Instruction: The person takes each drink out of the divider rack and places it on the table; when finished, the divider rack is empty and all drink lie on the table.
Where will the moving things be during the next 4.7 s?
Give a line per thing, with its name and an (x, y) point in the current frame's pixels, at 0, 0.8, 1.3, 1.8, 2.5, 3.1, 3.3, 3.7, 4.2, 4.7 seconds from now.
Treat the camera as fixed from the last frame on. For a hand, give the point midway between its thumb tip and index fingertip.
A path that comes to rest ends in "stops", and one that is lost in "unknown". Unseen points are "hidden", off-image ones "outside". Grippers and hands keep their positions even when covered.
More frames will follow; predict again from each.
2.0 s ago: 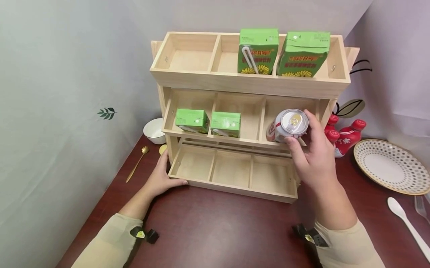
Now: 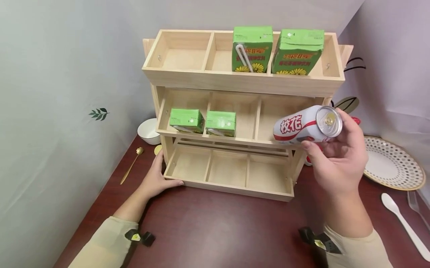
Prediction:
silver and red Coca-Cola can: (307, 125) (330, 140) (356, 145) (352, 149) (348, 152) (340, 156) (339, 157) stops
right hand: (321, 129) (345, 145) (373, 151) unknown

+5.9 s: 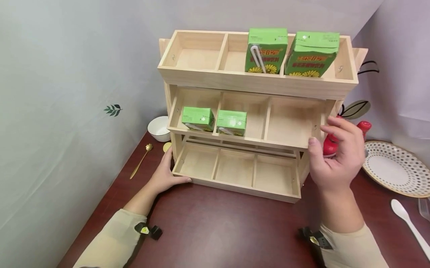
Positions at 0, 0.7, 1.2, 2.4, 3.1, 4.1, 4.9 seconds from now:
green chrysanthemum tea carton: (232, 123) (232, 123) (232, 123) (235, 125) (250, 126) (292, 145) (337, 156)
right hand: (320, 132) (265, 125) (234, 130) (236, 131) (255, 133) (308, 155) (364, 170)

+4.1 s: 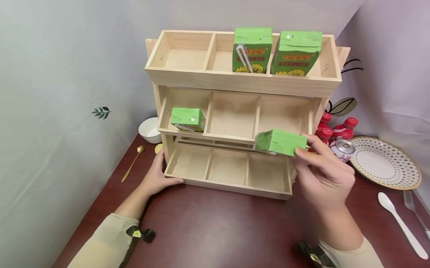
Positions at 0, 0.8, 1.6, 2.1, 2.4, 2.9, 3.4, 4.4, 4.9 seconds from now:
green chrysanthemum tea carton: (281, 144) (325, 153) (325, 165) (317, 171) (315, 172) (312, 173) (313, 173) (308, 175) (308, 175)
right hand: (295, 153) (348, 166) (346, 170) (336, 172) (333, 173) (330, 175) (330, 174) (319, 164) (308, 149)

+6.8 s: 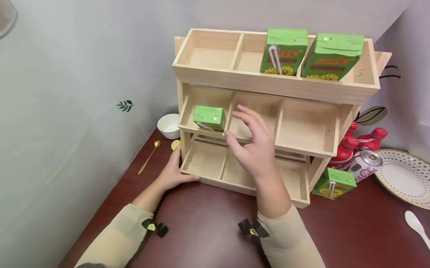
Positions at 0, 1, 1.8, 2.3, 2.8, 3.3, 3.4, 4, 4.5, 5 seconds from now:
green chrysanthemum tea carton: (210, 118) (209, 120) (217, 122) (229, 125) (263, 140) (293, 154) (301, 155) (342, 175) (381, 181) (396, 185)
right hand: (228, 123) (213, 121) (220, 128) (237, 132) (275, 147) (312, 163) (321, 165) (373, 189) (415, 198) (429, 196)

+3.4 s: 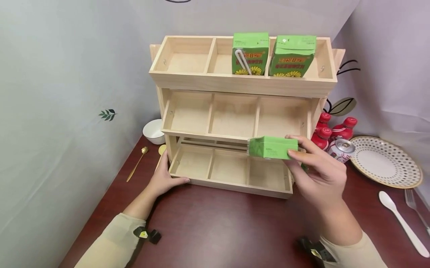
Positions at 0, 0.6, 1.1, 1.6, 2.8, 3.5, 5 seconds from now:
green chrysanthemum tea carton: (273, 148) (313, 164) (348, 167) (364, 169) (344, 180) (345, 180) (341, 181)
right hand: (288, 156) (337, 173) (375, 178) (391, 176) (365, 182) (364, 180) (324, 79)

